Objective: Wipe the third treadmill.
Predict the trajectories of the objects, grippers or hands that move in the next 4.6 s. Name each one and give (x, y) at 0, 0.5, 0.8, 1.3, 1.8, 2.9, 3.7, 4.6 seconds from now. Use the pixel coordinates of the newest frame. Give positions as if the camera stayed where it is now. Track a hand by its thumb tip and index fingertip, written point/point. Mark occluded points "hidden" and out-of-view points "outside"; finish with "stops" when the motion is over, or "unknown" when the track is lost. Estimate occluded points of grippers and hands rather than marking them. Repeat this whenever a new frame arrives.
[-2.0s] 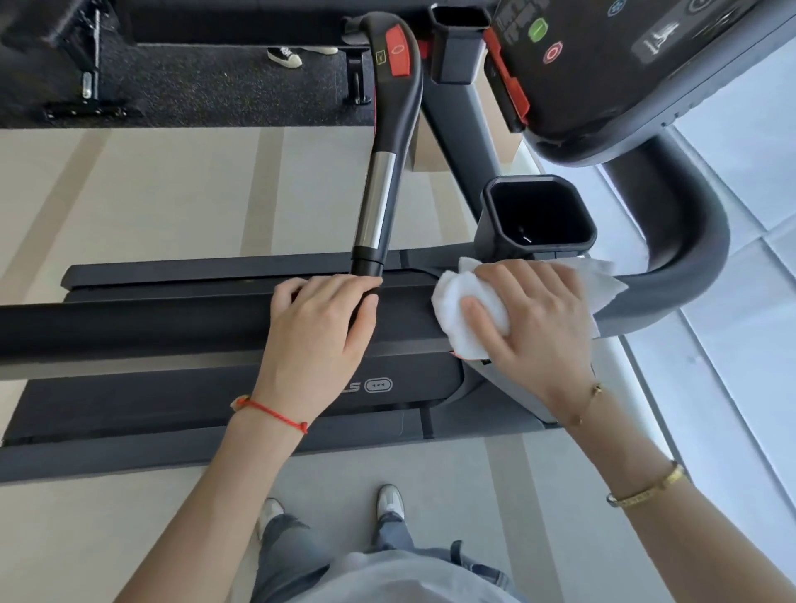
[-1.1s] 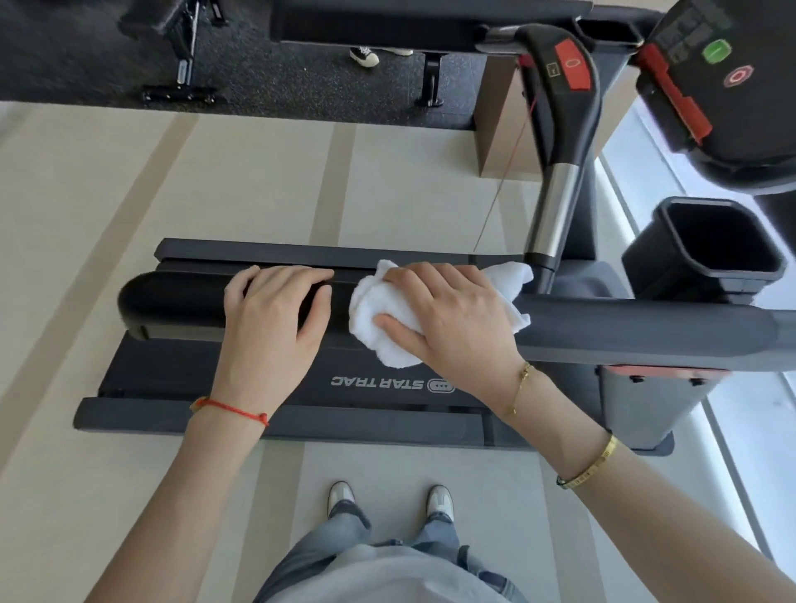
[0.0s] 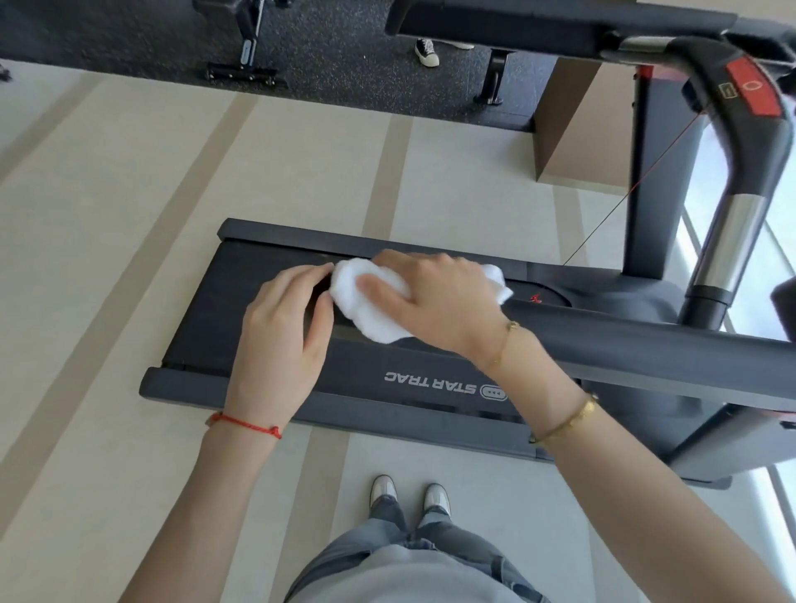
white cleaning cloth: (392, 298) (502, 323) (627, 345) outside outside outside outside outside
left hand: (318, 295)/(329, 272) (397, 292)/(404, 278) (517, 310)/(522, 301) (789, 356)/(786, 344) outside outside outside outside
right hand: (370, 274)/(381, 272) (471, 323)/(485, 290) (599, 340)/(614, 310) outside outside outside outside outside

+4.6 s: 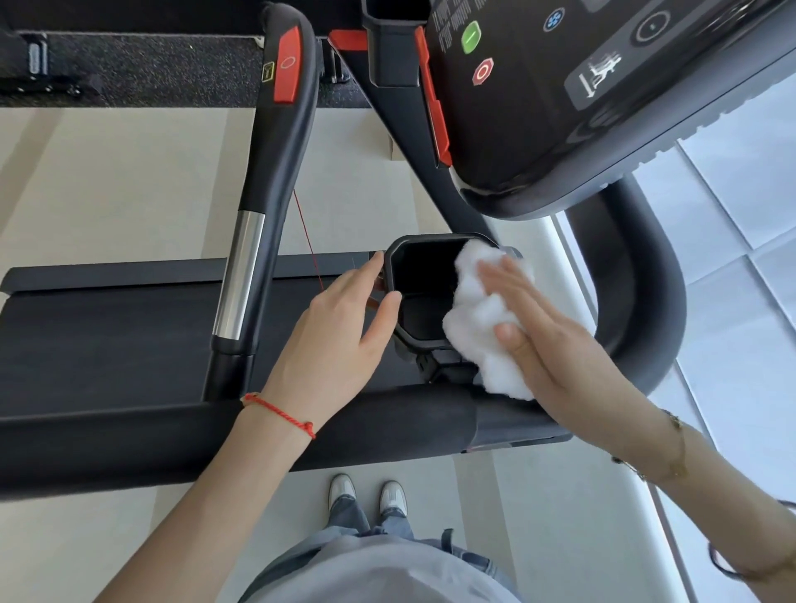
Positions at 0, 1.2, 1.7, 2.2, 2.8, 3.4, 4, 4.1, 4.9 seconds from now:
white cleaning cloth: (488, 318) (484, 311) (485, 295) (450, 282) (445, 283) (485, 297) (485, 304) (484, 284) (477, 294)
right hand: (498, 315)/(477, 274) (485, 305)/(501, 261) (481, 278)/(487, 250) (404, 254)/(383, 230) (436, 252)/(414, 222) (474, 276)/(486, 241) (476, 278)/(485, 280) (473, 253)/(476, 234) (472, 274)/(480, 219)

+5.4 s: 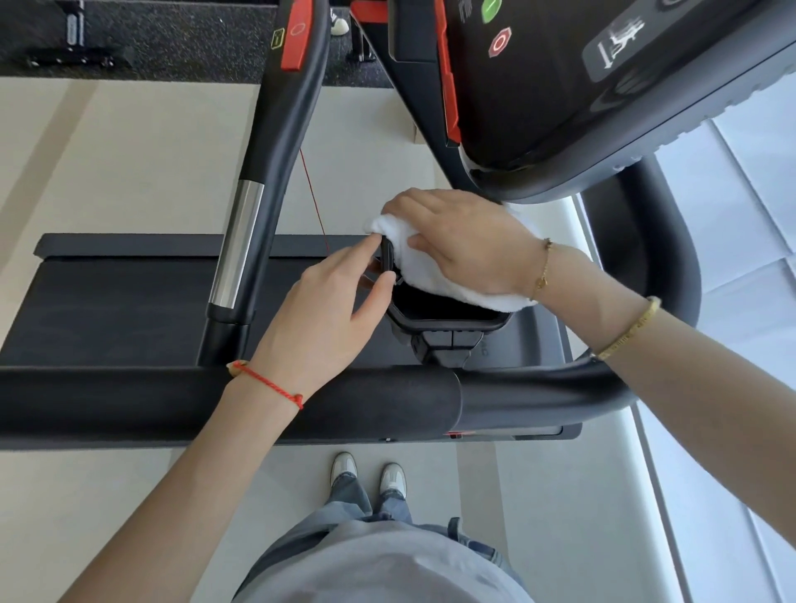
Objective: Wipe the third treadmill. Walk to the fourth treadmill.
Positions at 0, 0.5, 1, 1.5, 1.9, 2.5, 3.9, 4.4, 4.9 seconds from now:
white cleaning cloth: (448, 264) (481, 288) (492, 293) (459, 316) (474, 284) (455, 272) outside outside outside
left hand: (388, 272)/(381, 233) (388, 272)/(381, 223) (390, 272)/(382, 223) (373, 264)/(382, 224) (384, 270)/(386, 224) (383, 271)/(382, 223) outside outside outside
right hand: (413, 236)/(390, 209) (481, 272)/(501, 233) (504, 291)/(506, 243) (444, 329)/(437, 309) (490, 275)/(483, 226) (455, 250)/(438, 219) outside outside outside

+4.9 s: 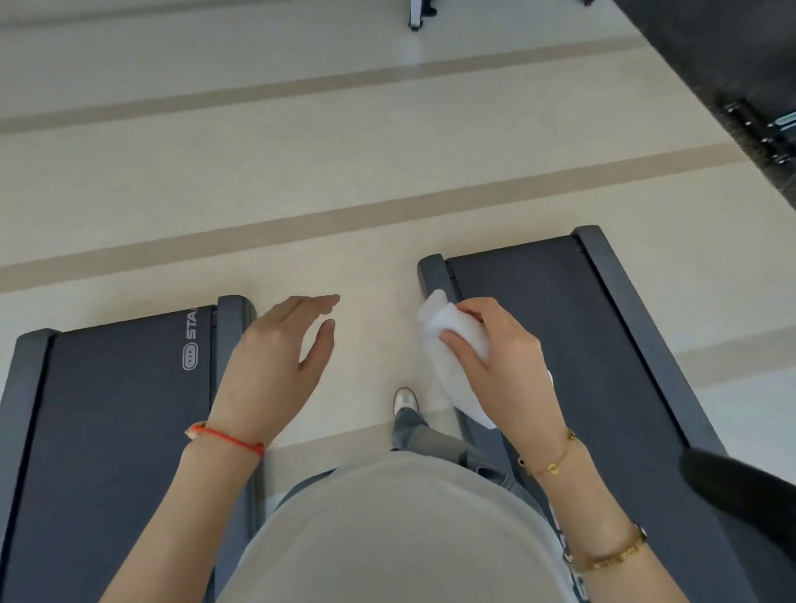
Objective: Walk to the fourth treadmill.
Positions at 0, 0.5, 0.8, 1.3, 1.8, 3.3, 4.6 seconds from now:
white cleaning cloth: (460, 356) (467, 171) (453, 92) (473, 21) (566, 13) outside outside
left hand: (324, 326)/(336, 302) (359, 131)/(365, 126) (361, 44)/(369, 36) outside outside outside outside
right hand: (450, 334)/(458, 315) (461, 147)/(467, 142) (449, 73)/(457, 68) (477, 5)/(487, 8) (575, 1)/(586, 8) outside outside

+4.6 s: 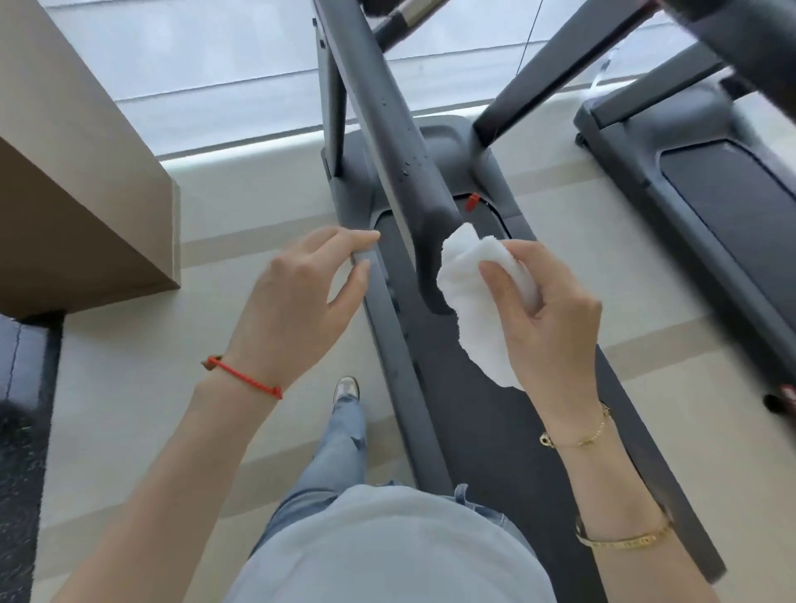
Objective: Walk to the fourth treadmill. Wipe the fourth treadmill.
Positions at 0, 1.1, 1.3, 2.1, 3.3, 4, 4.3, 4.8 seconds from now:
white cleaning cloth: (485, 303) (421, 157) (415, 153) (395, 121) (435, 234) (386, 95) (373, 64) (368, 54)
left hand: (360, 260)/(373, 237) (386, 106)/(408, 99) (372, 83)/(394, 77) (375, 63)/(390, 70) (396, 124)/(416, 132) (372, 29)/(392, 31) outside/(364, 7) outside
right hand: (494, 260)/(492, 253) (408, 148)/(439, 132) (399, 118)/(433, 100) (387, 90)/(417, 92) (470, 198)/(454, 205) (375, 49)/(407, 70) (363, 34)/(389, 50) (379, 20)/(381, 50)

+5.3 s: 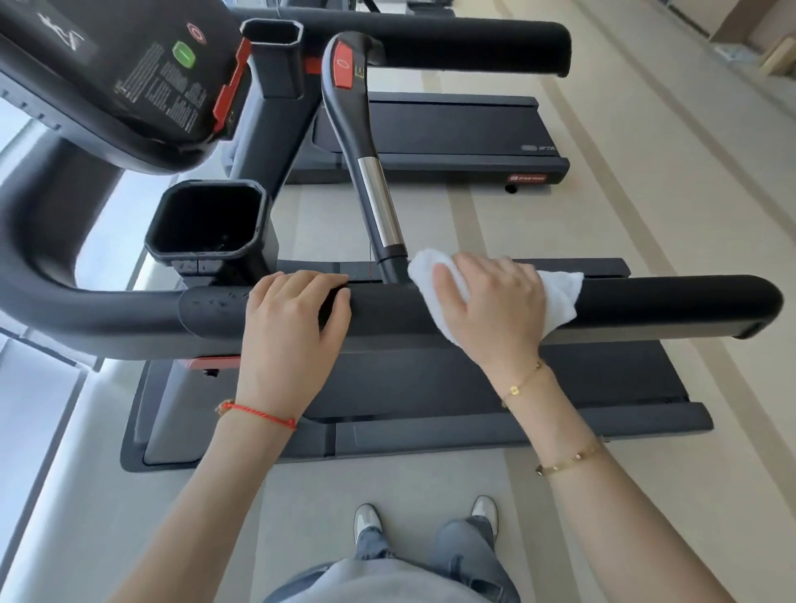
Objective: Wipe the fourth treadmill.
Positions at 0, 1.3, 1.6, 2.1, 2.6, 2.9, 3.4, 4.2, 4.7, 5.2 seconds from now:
white cleaning cloth: (485, 298) (465, 300) (590, 299) (722, 296) (583, 295) (464, 301) (276, 302) (289, 304) (285, 303) (326, 295)
left hand: (337, 289)/(342, 283) (367, 292)/(373, 288) (445, 291)/(448, 283) (494, 291)/(494, 286) (473, 288)/(470, 274) (299, 286)/(307, 264) (115, 287)/(129, 297) (108, 283)/(131, 306) stops
right hand: (451, 260)/(463, 286) (426, 290)/(432, 273) (564, 275)/(560, 280) (704, 260)/(713, 291) (556, 278)/(556, 284) (429, 293)/(433, 276) (228, 278)/(258, 279) (242, 298)/(271, 278) (238, 287)/(273, 283) (290, 269)/(317, 292)

